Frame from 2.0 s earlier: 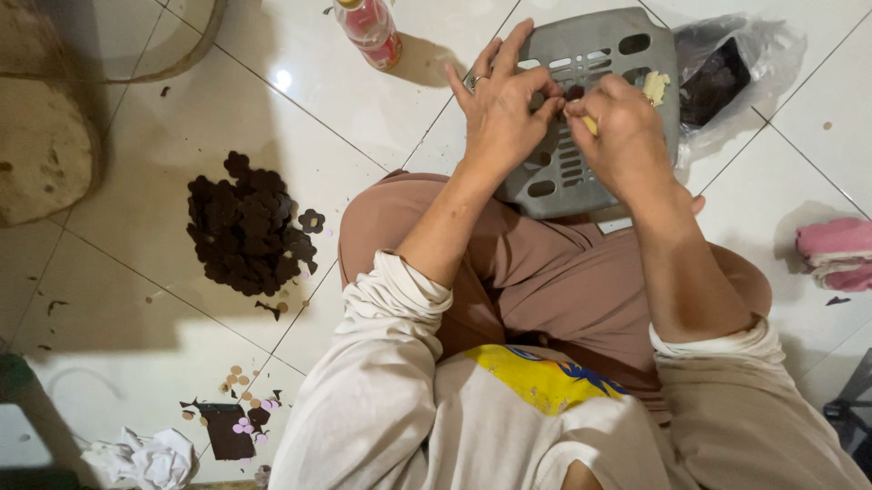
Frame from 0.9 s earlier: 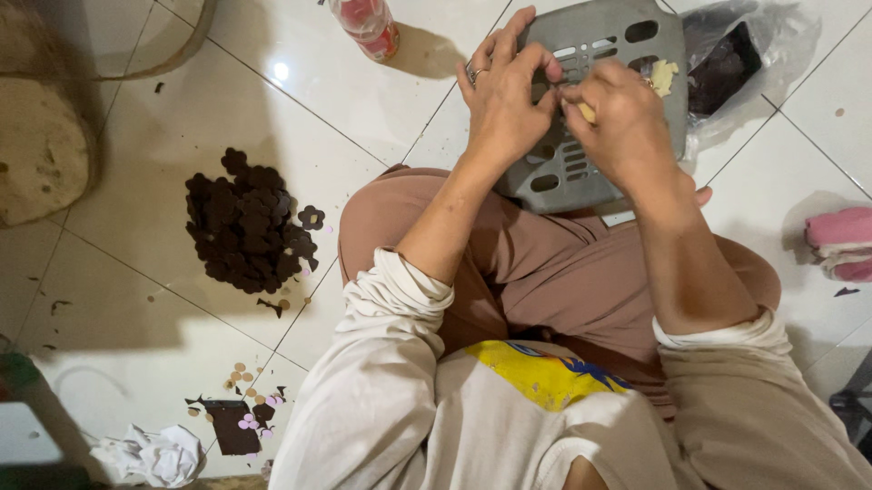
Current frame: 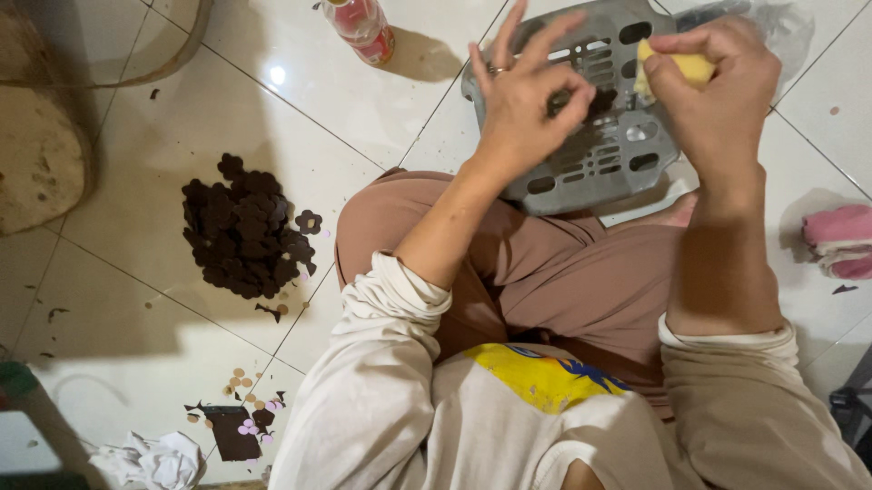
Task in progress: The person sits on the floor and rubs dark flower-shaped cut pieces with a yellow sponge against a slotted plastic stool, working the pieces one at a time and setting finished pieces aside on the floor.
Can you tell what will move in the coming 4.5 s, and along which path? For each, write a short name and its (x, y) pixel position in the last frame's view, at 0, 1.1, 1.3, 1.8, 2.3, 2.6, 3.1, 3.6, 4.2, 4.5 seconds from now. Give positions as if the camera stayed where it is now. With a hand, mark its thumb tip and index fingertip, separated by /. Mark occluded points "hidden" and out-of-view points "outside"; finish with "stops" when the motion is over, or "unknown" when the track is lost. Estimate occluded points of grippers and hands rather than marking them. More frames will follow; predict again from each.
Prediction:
yellow sponge: (681, 65) (618, 97) (609, 100) (621, 81) (627, 88) (620, 93) (607, 117) (604, 118) (722, 60) outside
dark flower-shaped piece: (594, 102) (578, 102) (571, 104) (576, 82) (577, 84) (578, 82) (578, 84) stops
left hand: (581, 99)/(574, 105) (558, 97)/(551, 99) (558, 96)/(550, 96) (557, 80)/(544, 84) (560, 87)/(546, 90) (557, 84)/(545, 90) (552, 89)/(547, 76) (554, 92)/(553, 71) (556, 88)/(565, 67) (684, 112)/(702, 97)
right hand: (662, 71)/(658, 55) (604, 94)/(604, 89) (594, 96)/(593, 90) (610, 82)/(608, 66) (603, 91)/(607, 82) (604, 89)/(606, 86) (582, 116)/(589, 112) (581, 115)/(584, 110) (686, 67)/(690, 57) (867, 25)/outside

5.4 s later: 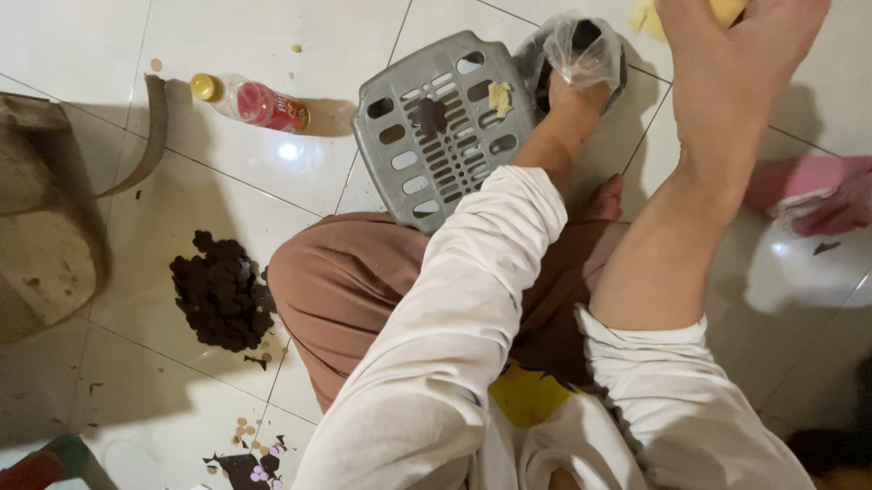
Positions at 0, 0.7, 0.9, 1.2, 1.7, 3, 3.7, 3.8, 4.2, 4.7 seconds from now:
yellow sponge: (688, 12) (688, 8) (681, 3) (676, 4) (654, 3) (526, 58) (484, 112) (466, 115) (476, 119) (474, 137)
dark flower-shaped piece: hidden hidden hidden hidden hidden (434, 105) (453, 122) (452, 127) (449, 127) (447, 122)
bunch of dark flower-shaped pieces: hidden (521, 32) (494, 47) (454, 69) (439, 71) stops
left hand: (607, 85)/(611, 71) (527, 59)/(524, 28) (458, 67)/(450, 35) (468, 82)/(441, 38) (438, 122)/(432, 120) (442, 123)/(428, 86) (443, 127)/(421, 74) (444, 126)/(421, 75) (441, 125)/(425, 95) (438, 126)/(429, 109)
right hand: outside outside outside/(682, 9) outside (627, 2)/(630, 3) (510, 69)/(506, 52) (463, 112)/(460, 107) (449, 115)/(441, 107) (464, 122)/(465, 117) (457, 142)/(464, 138)

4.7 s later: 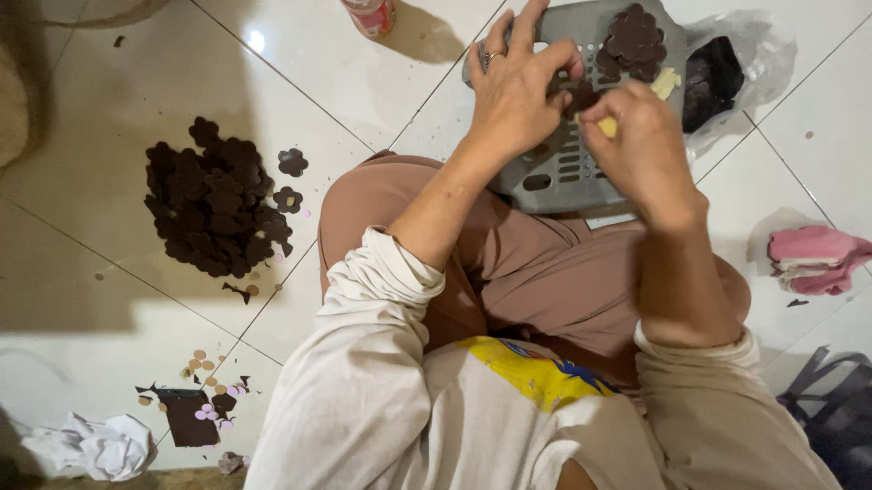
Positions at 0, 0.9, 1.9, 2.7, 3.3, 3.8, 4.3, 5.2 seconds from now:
yellow sponge: (605, 125) (594, 130) (609, 111) (637, 106) (614, 96) (580, 97) hidden hidden
dark flower-shaped piece: (580, 98) (577, 97) (566, 107) (555, 117) (537, 104) (508, 90) (507, 100) (508, 97)
left hand: (563, 99)/(570, 78) (558, 96)/(566, 86) (554, 95)/(567, 91) (541, 137)/(555, 114) (523, 117)/(523, 113) (514, 101)/(512, 95) (516, 116)/(518, 102) (521, 110)/(522, 100)
right hand: (584, 124)/(592, 122) (576, 127)/(583, 125) (579, 110)/(583, 108) (603, 108)/(618, 97) (594, 97)/(602, 97) (562, 100)/(571, 98) (536, 119)/(534, 116) (547, 108)/(550, 103)

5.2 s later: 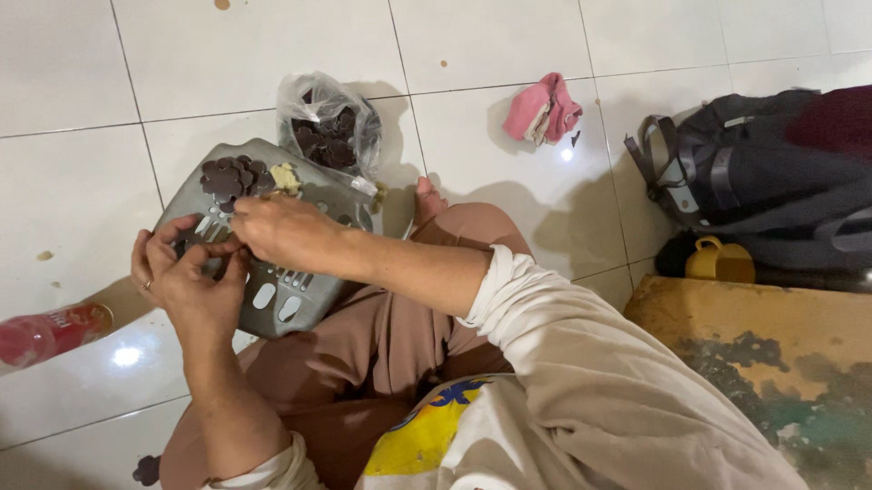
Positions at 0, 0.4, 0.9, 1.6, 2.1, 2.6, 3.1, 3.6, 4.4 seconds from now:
yellow sponge: hidden hidden (305, 199) (284, 206) (301, 214) (309, 206) (312, 190) (277, 228) (283, 141)
dark flower-shaped piece: (221, 261) (259, 237) (253, 232) (234, 241) (245, 235) (245, 234) (245, 234) (227, 236) (247, 233)
left hand: (243, 256)/(233, 252) (249, 246)/(245, 238) (257, 233)/(253, 232) (257, 229)/(254, 233) (251, 230)/(253, 229) (251, 228)/(251, 228) (246, 227)/(249, 227) (250, 227)/(247, 214) (279, 227)/(264, 214)
right hand: (254, 238)/(253, 232) (288, 211)/(296, 205) (291, 210)/(294, 206) (270, 215)/(272, 208) (290, 230)/(285, 224) (300, 221)/(301, 213) (304, 209)/(307, 202) (269, 234)/(260, 228) (278, 130)/(265, 119)

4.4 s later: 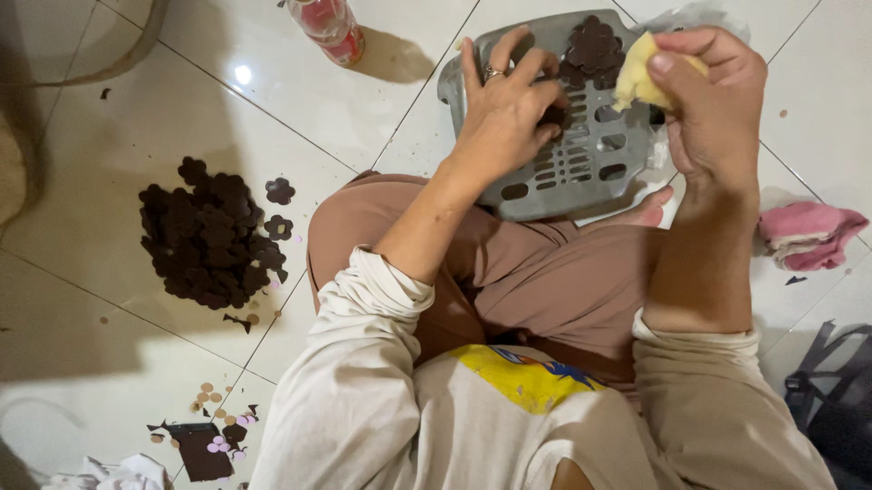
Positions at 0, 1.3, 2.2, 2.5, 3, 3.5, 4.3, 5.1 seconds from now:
yellow sponge: (651, 73) (672, 42) (664, 48) (661, 52) (581, 112) (580, 106) (580, 118) (584, 113)
dark flower-shaped piece: (556, 120) (303, 186) stops
dark flower-shaped piece: hidden (577, 55) (586, 67) (582, 99) (553, 117) (552, 117) (553, 110) (547, 104)
left hand: (549, 131)/(557, 112) (567, 59)/(576, 34) (575, 65)/(584, 45) (564, 92)/(573, 76) (549, 105)/(549, 71) (545, 108)/(547, 81) (539, 109)/(549, 92) (540, 117)/(554, 99)
right hand: (661, 61)/(663, 42) (697, 27)/(697, 6) (688, 30)/(689, 11) (680, 38)/(680, 20) (558, 107)/(565, 104) (563, 102)/(566, 95) (564, 110)/(574, 105) (562, 114)/(570, 98)

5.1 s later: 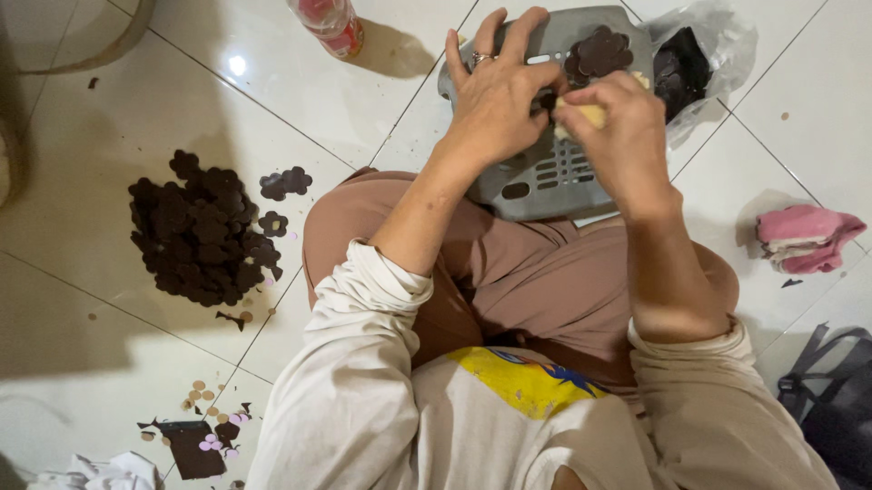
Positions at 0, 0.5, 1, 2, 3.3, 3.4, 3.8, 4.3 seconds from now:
yellow sponge: (586, 113) (616, 109) (572, 131) hidden (563, 133) (566, 130) (573, 123) (572, 114)
dark flower-shaped piece: (549, 103) (560, 112) (549, 106) (535, 107) (503, 117) stops
left hand: (541, 116)/(556, 98) (533, 118)/(566, 91) (538, 116)/(557, 93) (539, 115)/(547, 101) (513, 149)/(509, 112) (510, 145)/(505, 110) (510, 148)/(507, 110) (500, 112)/(493, 109)
right hand: (563, 114)/(572, 98) (589, 109)/(596, 99) (553, 125)/(552, 113) (547, 134)/(543, 145) (550, 136)/(557, 136) (554, 134)/(558, 133) (558, 124)/(564, 124) (556, 119)/(565, 114)

